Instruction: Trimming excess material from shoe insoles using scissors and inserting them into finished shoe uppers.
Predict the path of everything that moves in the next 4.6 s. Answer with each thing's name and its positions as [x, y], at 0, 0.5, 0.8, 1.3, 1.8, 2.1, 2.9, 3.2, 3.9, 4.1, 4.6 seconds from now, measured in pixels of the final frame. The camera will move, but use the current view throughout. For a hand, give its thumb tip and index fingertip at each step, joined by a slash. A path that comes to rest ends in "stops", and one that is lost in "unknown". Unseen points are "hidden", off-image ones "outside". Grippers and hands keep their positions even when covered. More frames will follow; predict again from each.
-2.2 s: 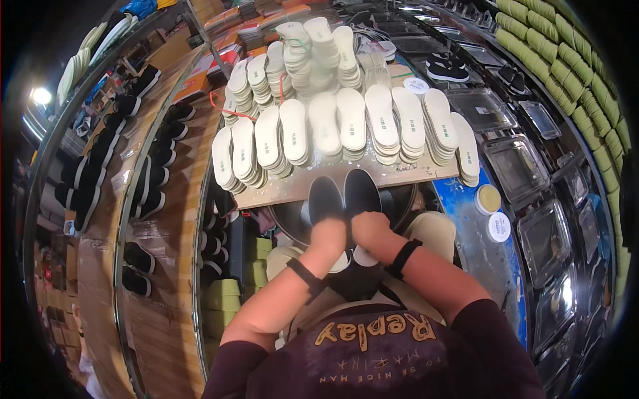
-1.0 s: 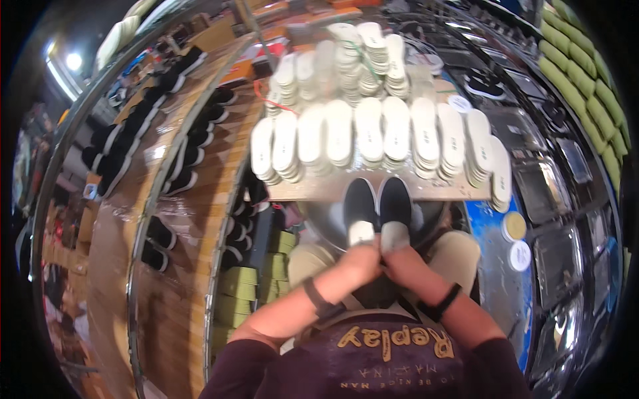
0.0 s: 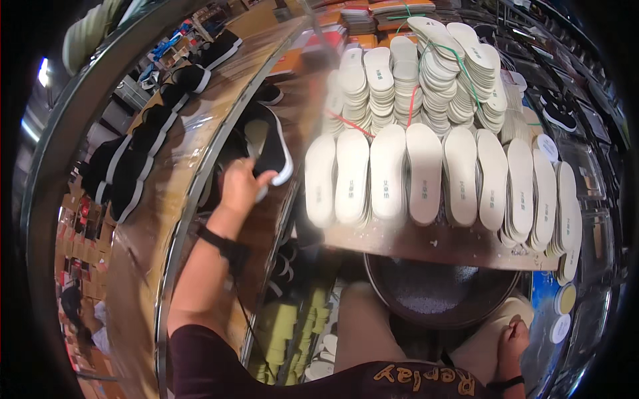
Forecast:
pair of black slip-on shoes: [264, 148] [249, 119] [252, 127] stops
left hand: [276, 175]/[253, 169] [236, 135]/[221, 128] [332, 188]/[329, 187] unknown
right hand: [514, 329]/[514, 328] [514, 329]/[515, 326] [511, 328]/[512, 326] [507, 330]/[508, 331] [517, 351]/[519, 347] [516, 363]/[518, 359] [497, 337]/[496, 335] stops

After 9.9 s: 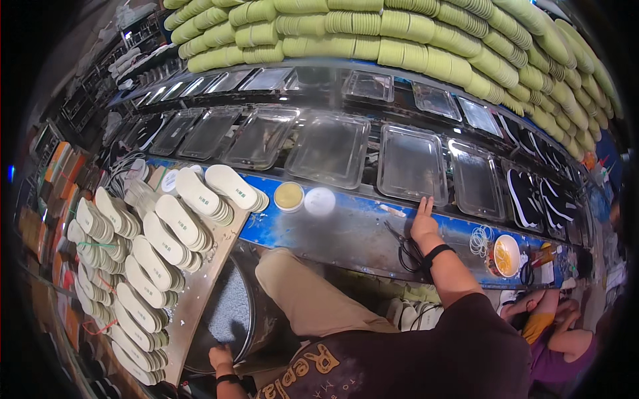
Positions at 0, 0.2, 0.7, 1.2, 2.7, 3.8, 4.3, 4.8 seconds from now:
pair of black slip-on shoes: [524, 198] [524, 198] [524, 198] [518, 194] [256, 264] [213, 345] [208, 365] [227, 368]
black scissors: [406, 249] [406, 249] [406, 249] [406, 249] hidden [397, 244] [330, 255] [214, 350]
left hand: [227, 346]/[224, 349] [228, 345]/[224, 349] [229, 346]/[222, 352] [221, 352]/[217, 357] [240, 352]/[240, 351] [217, 353]/[222, 347] [221, 368]/[225, 363] [231, 371]/[233, 365]
right hand: [419, 225]/[427, 199] [418, 219]/[424, 198] [457, 200]/[461, 193] [527, 224]/[531, 212] [312, 261]/[308, 247] [411, 248]/[414, 234] [356, 254]/[351, 239] [236, 352]/[239, 330]

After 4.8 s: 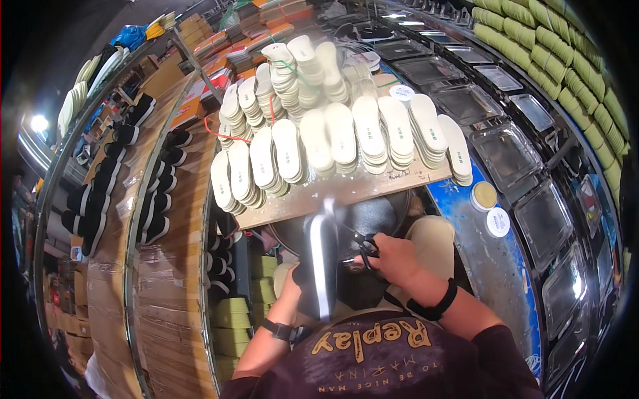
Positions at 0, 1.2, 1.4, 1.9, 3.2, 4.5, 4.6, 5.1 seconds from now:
pair of black slip-on shoes: [321, 261] [364, 231] [364, 231] [364, 231] [364, 231] [349, 218] [354, 215] [347, 214]
white insole: [428, 122] [428, 122] [429, 124] [423, 121] [324, 257] [334, 232] stops
white insole: [455, 147] [455, 147] [454, 143] [451, 141] [391, 235] [366, 226] [373, 227] [366, 232]
left hand: [317, 266]/[322, 263] [402, 188]/[400, 186] [438, 158]/[435, 152] [434, 140]/[431, 141] [329, 256]/[325, 261] [347, 241]/[343, 237] [353, 250]/[345, 244] [358, 235]/[353, 232]
right hand: [357, 261]/[377, 248] [485, 251]/[486, 249] [455, 182]/[460, 173] [456, 175]/[455, 173] [392, 251]/[400, 246] [363, 240]/[367, 236] [369, 251]/[370, 247] [368, 263]/[367, 259]

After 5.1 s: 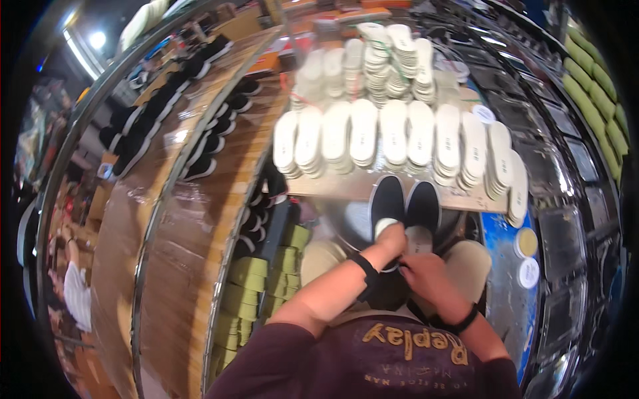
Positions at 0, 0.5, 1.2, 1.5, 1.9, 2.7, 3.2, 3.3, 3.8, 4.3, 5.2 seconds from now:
pair of black slip-on shoes: [404, 214] [228, 204] [189, 186] [193, 173] [191, 189] stops
pair of black slip-on shoes: hidden hidden hidden hidden hidden hidden hidden hidden hidden outside [437, 237]
white insole: [419, 239] [232, 217] hidden hidden hidden hidden hidden hidden hidden hidden hidden
left hand: [404, 237]/[400, 233] [218, 225]/[215, 223] [197, 212]/[182, 204] [200, 198]/[185, 189] [223, 199]/[213, 198] [356, 262]/[368, 247] [340, 255]/[347, 238] [340, 252]/[346, 236] [343, 253]/[348, 242] [342, 254]/[345, 243] [363, 255]/[365, 250]
right hand: [409, 269]/[409, 265] [469, 284]/[470, 281] [469, 276]/[471, 276] [470, 275]/[473, 275] [471, 287]/[473, 286] [541, 363]/[551, 359] unknown

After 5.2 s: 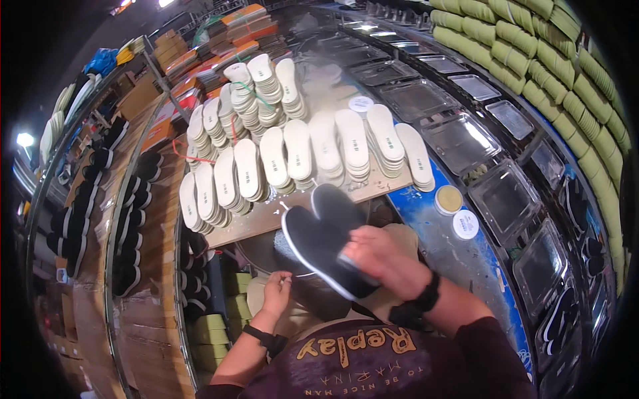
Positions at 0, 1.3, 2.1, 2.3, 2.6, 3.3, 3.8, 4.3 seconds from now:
pair of black slip-on shoes: [327, 239] [275, 264] [274, 293] [275, 295] [276, 299] [248, 275] [263, 271] [271, 254]
black scissors: hidden [380, 271] [325, 281] [328, 284] [333, 285] [320, 291] [323, 294] [355, 288]
left hand: [289, 279]/[289, 274] [264, 274]/[265, 268] [253, 304]/[252, 298] [254, 306]/[253, 300] [253, 307]/[252, 302] [249, 275]/[260, 270] [264, 272]/[271, 271] [318, 291]/[304, 282]
right hand: [356, 234]/[357, 236] [376, 287]/[391, 266] [327, 296]/[347, 281] [327, 300]/[346, 283] [331, 300]/[351, 285] [324, 308]/[343, 292] [327, 310]/[346, 296] [353, 302]/[372, 291]

